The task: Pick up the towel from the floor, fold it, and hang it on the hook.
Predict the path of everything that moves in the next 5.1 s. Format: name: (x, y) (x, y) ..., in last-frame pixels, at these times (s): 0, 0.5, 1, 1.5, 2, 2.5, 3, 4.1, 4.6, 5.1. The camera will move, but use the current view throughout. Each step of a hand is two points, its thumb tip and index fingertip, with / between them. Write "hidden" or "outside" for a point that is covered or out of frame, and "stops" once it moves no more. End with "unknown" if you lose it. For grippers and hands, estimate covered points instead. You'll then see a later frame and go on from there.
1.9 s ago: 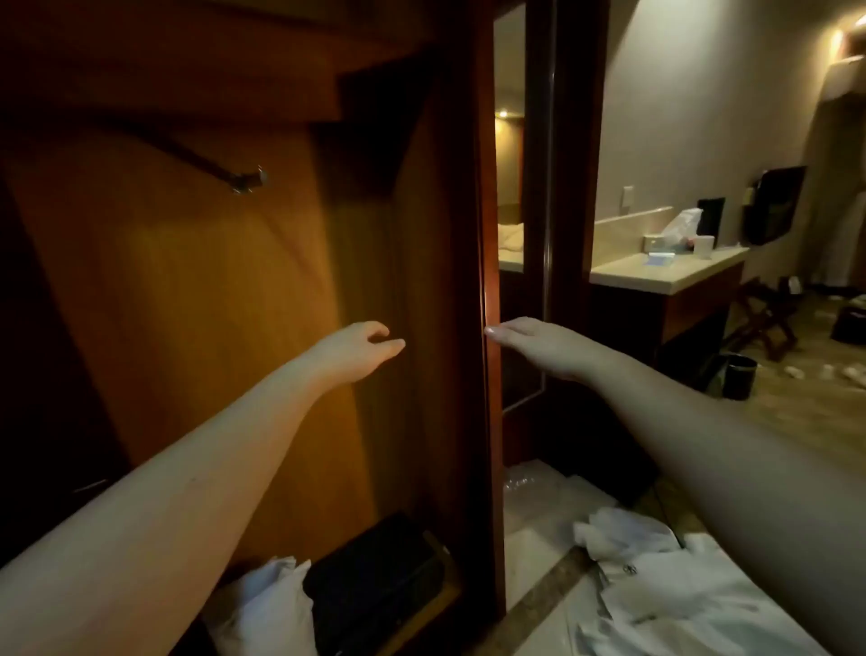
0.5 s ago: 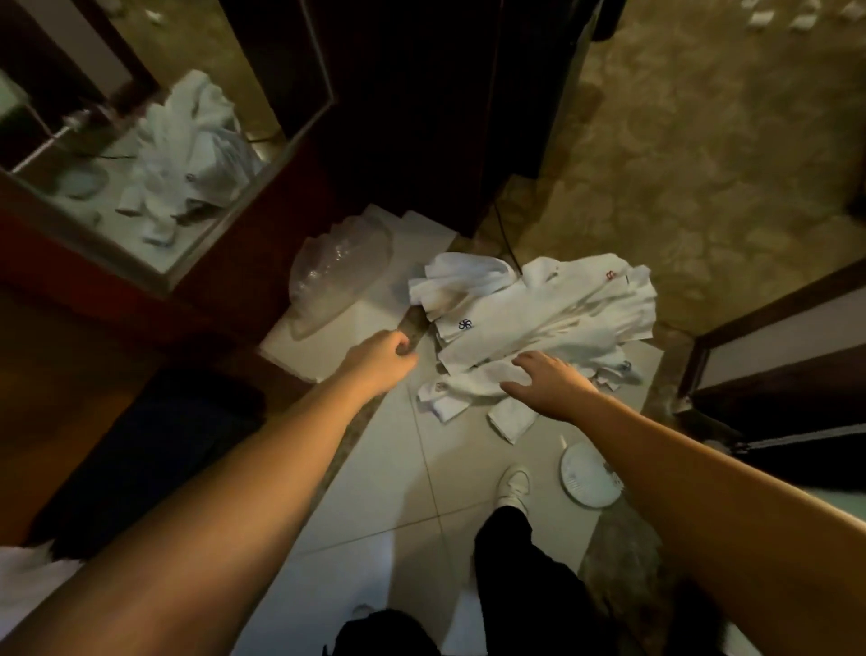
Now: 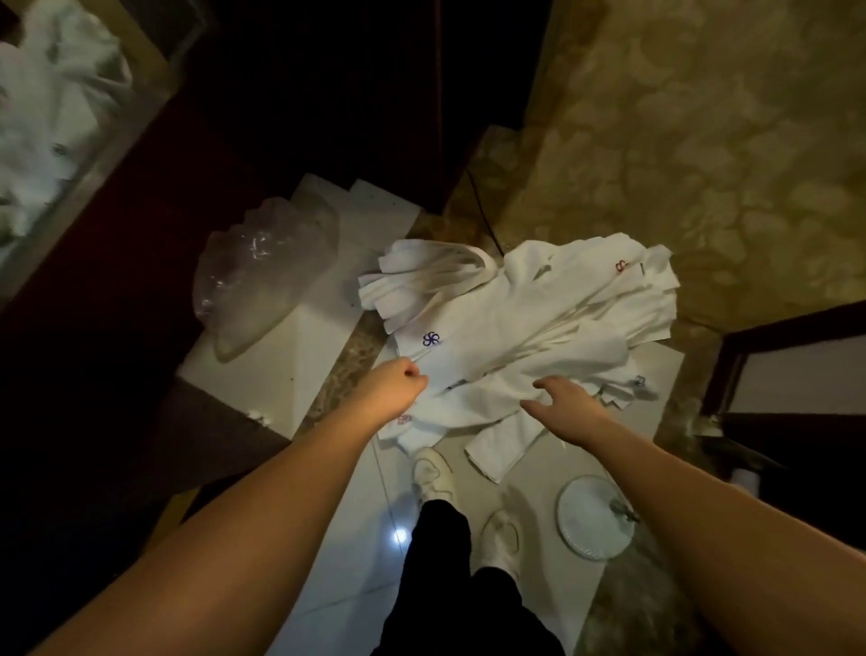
white towel with red flower logo: (530, 310) (530, 310) (530, 310) (526, 312) (521, 315) (535, 308) (470, 311) outside hidden hidden
left hand: (422, 376)/(419, 385) (405, 388)/(406, 393) (413, 379)/(417, 375) (406, 385)/(405, 375) (415, 377)/(414, 385) (433, 364)/(436, 362) (429, 280)/(437, 285) unknown
right hand: (519, 400)/(534, 384) (454, 396)/(460, 384) (418, 400)/(426, 373) (418, 396)/(423, 375) (416, 391)/(423, 387) (439, 375)/(443, 379) (468, 263)/(465, 276) unknown

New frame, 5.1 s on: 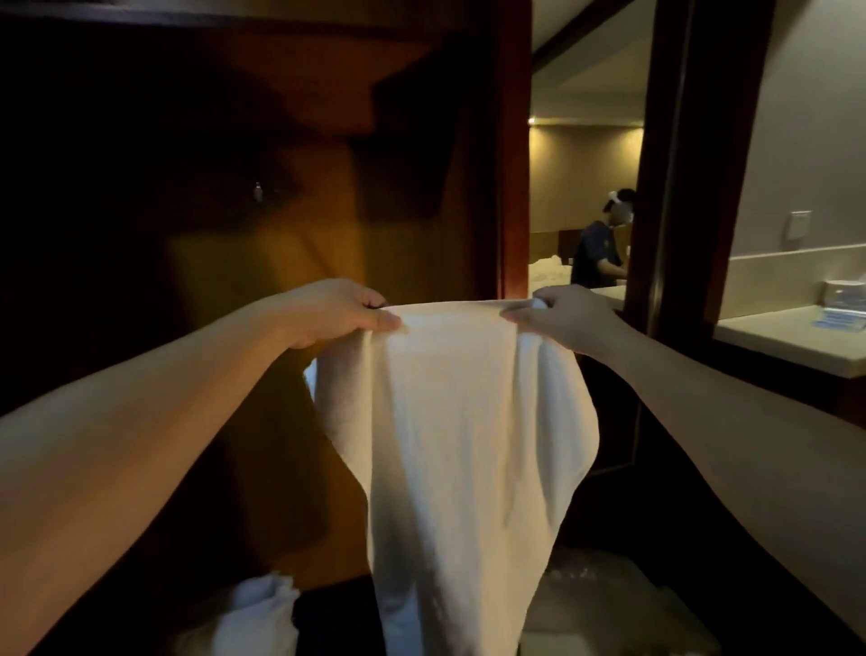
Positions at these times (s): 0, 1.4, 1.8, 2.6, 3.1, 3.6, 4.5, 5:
white towel with red flower logo: (460, 473) (244, 608) outside outside outside outside outside outside
left hand: (401, 325)/(396, 316) (109, 377)/(124, 394) (153, 433)/(184, 443) (149, 478)/(196, 470) (135, 481)/(184, 468) (129, 469)/(160, 468) (74, 466)/(91, 459) (81, 466)/(107, 464)
right hand: (505, 310)/(520, 324) (401, 401)/(418, 398) (257, 457)/(241, 462) (148, 489)/(124, 497) (126, 478)/(119, 487) (200, 503)/(219, 503) (312, 462)/(313, 435) (320, 431)/(323, 450)

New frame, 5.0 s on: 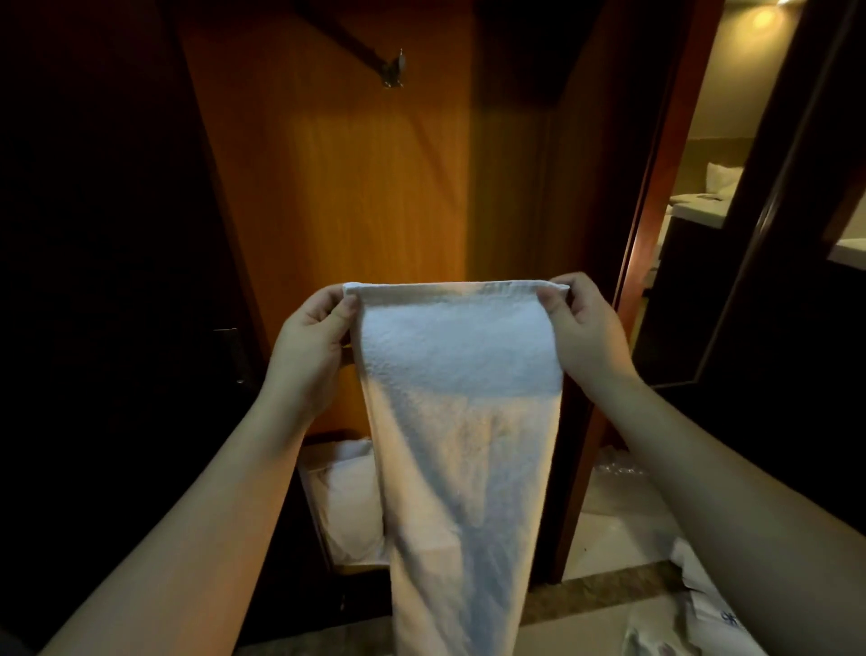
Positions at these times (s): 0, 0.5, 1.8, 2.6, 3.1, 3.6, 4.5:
white towel with red flower logo: (463, 473) (446, 484) (458, 566) (468, 537) (494, 524) (506, 485) (494, 474)
left hand: (354, 291)/(375, 291) (375, 316)/(395, 321) (427, 460)/(447, 468) (410, 448)/(489, 436) (474, 401)/(448, 368) (480, 329)/(490, 337) (403, 270)/(422, 293)
right hand: (540, 281)/(540, 298) (546, 327)/(519, 334) (491, 458)/(477, 458) (477, 465)/(462, 418) (507, 347)/(470, 347) (574, 321)/(493, 340) (507, 366)/(471, 372)

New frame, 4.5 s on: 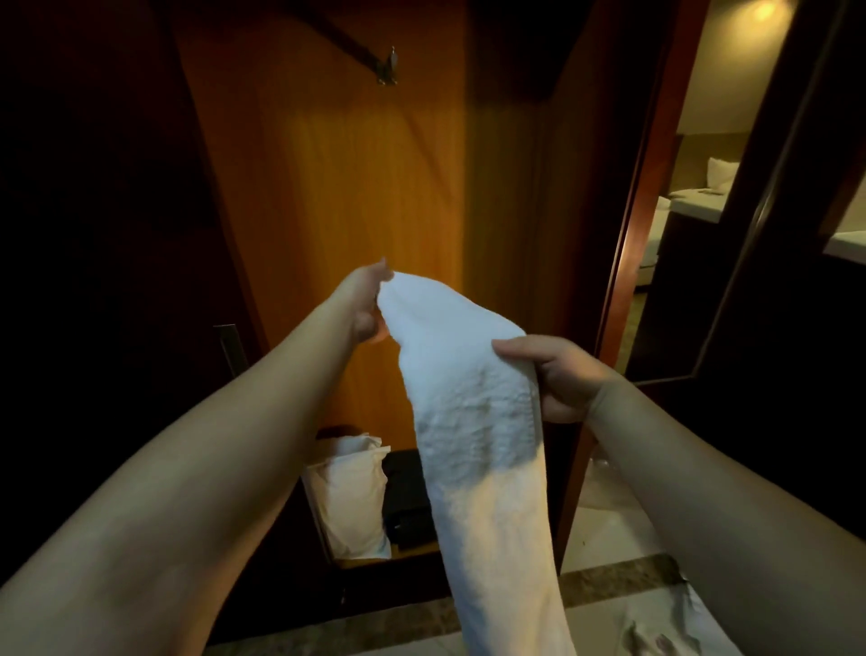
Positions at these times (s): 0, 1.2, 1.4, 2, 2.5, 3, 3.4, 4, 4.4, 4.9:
white towel with red flower logo: (480, 460) (384, 175) (380, 188) (407, 112) (412, 39) (397, 26) (390, 48) (387, 60) (386, 87) (390, 132)
right hand: (489, 354)/(456, 360) (433, 119)/(421, 144) (467, 137)/(459, 152) (501, 119)/(501, 127) (481, 23)/(462, 46) outside/(447, 30) (442, 24)/(437, 56) (436, 85)/(420, 102) (412, 116)/(404, 121) (409, 123)/(403, 153)

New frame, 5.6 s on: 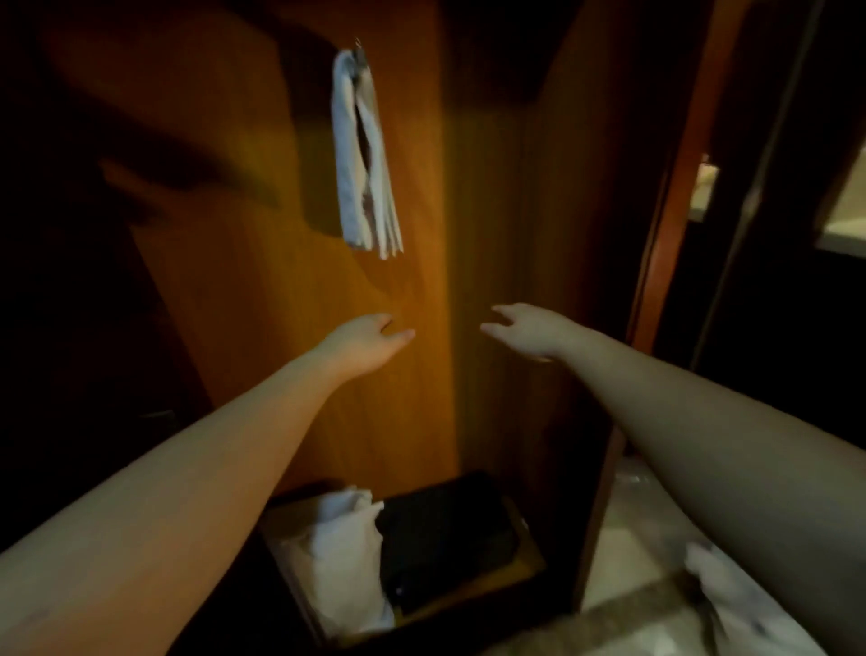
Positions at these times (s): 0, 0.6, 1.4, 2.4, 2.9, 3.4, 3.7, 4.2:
white towel with blue flower logo: hidden outside outside outside outside (837, 649) (861, 637) (846, 568)
left hand: (414, 327)/(391, 312) (662, 526)/(630, 491) (833, 651)/(801, 634) (728, 633)/(727, 632) (726, 635)/(724, 633) (758, 634)/(756, 634) (811, 623)/(801, 626) (787, 523)/(804, 526)
right hand: (480, 323)/(494, 305) (750, 575)/(755, 542) outside outside (734, 646)/(730, 645) (773, 645)/(767, 643) (813, 627)/(812, 629) outside

